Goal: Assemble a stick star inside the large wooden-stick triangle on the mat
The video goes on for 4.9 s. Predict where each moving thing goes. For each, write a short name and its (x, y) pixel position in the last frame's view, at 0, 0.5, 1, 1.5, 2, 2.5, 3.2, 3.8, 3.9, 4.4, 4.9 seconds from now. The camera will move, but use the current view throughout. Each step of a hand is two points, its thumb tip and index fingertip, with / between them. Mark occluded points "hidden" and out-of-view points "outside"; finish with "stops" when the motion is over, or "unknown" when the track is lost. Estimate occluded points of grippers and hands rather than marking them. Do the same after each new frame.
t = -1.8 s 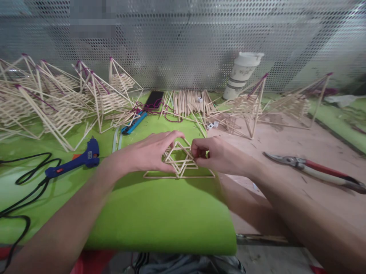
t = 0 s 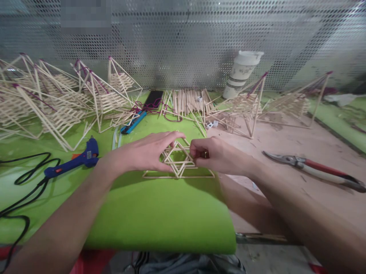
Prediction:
small wooden-stick star: (180, 157) (179, 156) (179, 156) (179, 155) (179, 156) (180, 156) (180, 156) (180, 155) (180, 154) (182, 149) (197, 125)
left hand: (175, 172)/(185, 139) (172, 168)/(182, 136) (174, 168)/(182, 136) (175, 169)/(181, 137) (176, 169)/(181, 138) (177, 173)/(183, 141) (178, 176)/(186, 140) (180, 174)/(187, 137) (179, 173)/(186, 136) (175, 173)/(183, 130) (174, 170)/(178, 119)
right hand: (200, 162)/(197, 162) (198, 160)/(194, 161) (197, 160)/(194, 161) (192, 154)/(197, 157) (189, 159)/(195, 156) (190, 160)/(195, 155) (187, 159)/(193, 154) (189, 156)/(193, 151) (188, 157)/(194, 151) (192, 151)/(197, 147) (206, 126)/(217, 127)

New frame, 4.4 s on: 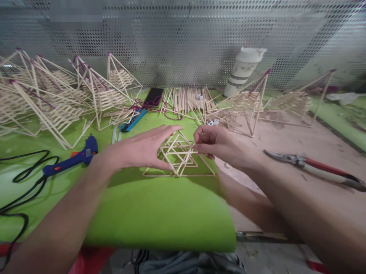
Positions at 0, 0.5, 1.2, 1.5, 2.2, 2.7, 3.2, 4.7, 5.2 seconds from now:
small wooden-stick star: (183, 148) (198, 122) (204, 118) (205, 119) (206, 118) (207, 118) (206, 119) (194, 134) (194, 135)
medium wooden-stick star: (176, 159) (176, 159) (176, 159) (176, 159) (181, 155) (185, 139) (178, 154) hidden hidden
left hand: (175, 171)/(183, 128) (174, 168)/(179, 117) (181, 174)/(191, 133) (189, 164)/(194, 138) (182, 165)/(196, 144) (174, 148)/(183, 128) (181, 160)/(171, 153) unknown
right hand: (192, 149)/(198, 145) (208, 124)/(218, 125) (213, 121)/(221, 121) (215, 121)/(222, 120) (215, 119)/(223, 121) (215, 119)/(223, 120) (214, 119)/(223, 121) (205, 137)/(204, 137) (206, 137)/(204, 136)

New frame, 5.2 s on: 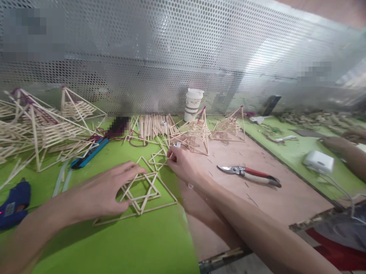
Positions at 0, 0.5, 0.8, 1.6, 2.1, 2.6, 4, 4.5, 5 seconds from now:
small wooden-stick star: (158, 160) (159, 160) (160, 158) (166, 153) hidden hidden (165, 151) stops
medium wooden-stick star: hidden (138, 190) (139, 186) (135, 144) (107, 155) (105, 153) stops
large wooden-stick star: (142, 192) (142, 192) (142, 192) (142, 192) (137, 186) (130, 183) (137, 168) (138, 171) (140, 181)
right hand: (169, 161)/(168, 160) (169, 160)/(168, 160) (170, 161)/(168, 160) (177, 154)/(173, 153) (159, 175)/(156, 179) (153, 167)/(150, 170) (149, 170)/(152, 173) (151, 167)/(152, 167) (154, 170)/(153, 171)

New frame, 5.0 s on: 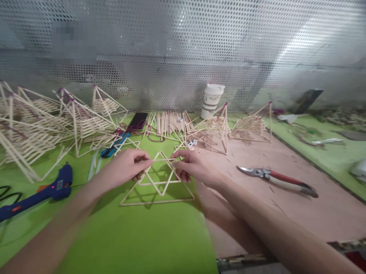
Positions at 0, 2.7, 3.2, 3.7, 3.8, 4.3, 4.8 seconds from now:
large wooden-stick star: (161, 173) (160, 177) (162, 179) (158, 178) (158, 179) (158, 182) (158, 182)
left hand: (156, 163)/(149, 170) (153, 164)/(147, 173) (155, 167)/(150, 174) (154, 169)/(147, 172) (154, 169)/(146, 174) (144, 159)/(142, 161) (130, 155)/(127, 152)

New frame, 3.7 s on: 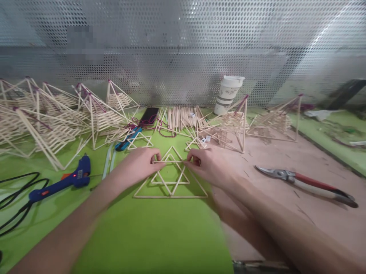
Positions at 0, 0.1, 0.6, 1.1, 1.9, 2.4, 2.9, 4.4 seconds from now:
medium wooden-stick star: (140, 140) (140, 140) (140, 140) (142, 143) (162, 135) (175, 151) (175, 151) (170, 176)
left hand: (166, 164)/(158, 167) (166, 164)/(158, 169) (156, 154)/(153, 156) (142, 150)/(139, 147) (156, 142)/(156, 147) (175, 156)/(169, 162) (174, 156)/(168, 162) (167, 166)/(168, 164)
right hand: (187, 162)/(190, 166) (186, 162)/(189, 167) (189, 161)/(191, 168) (196, 153)/(196, 152) (189, 151)/(188, 151) (188, 157)/(187, 160) (189, 158)/(186, 161) (182, 167)/(187, 170)

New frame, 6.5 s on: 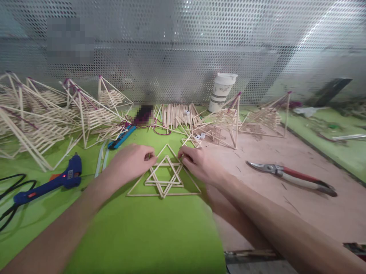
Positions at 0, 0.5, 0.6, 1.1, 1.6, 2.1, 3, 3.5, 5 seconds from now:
medium wooden-stick star: (165, 174) (165, 175) (166, 174) (169, 175) (168, 174) (154, 144) (163, 173) stops
left hand: (157, 158)/(147, 168) (164, 164)/(154, 173) (171, 172)/(162, 179) (168, 181)/(162, 188) (166, 177)/(164, 185) (151, 142)/(152, 148) (157, 171)/(156, 166) (158, 171)/(155, 167) (157, 164)/(154, 168)
right hand: (183, 157)/(179, 163) (182, 157)/(179, 163) (182, 156)/(179, 163) (181, 157)/(179, 163) (182, 157)/(179, 162) (178, 154)/(170, 154) (174, 167)/(175, 169) (174, 166)/(176, 169) (177, 164)/(180, 168)

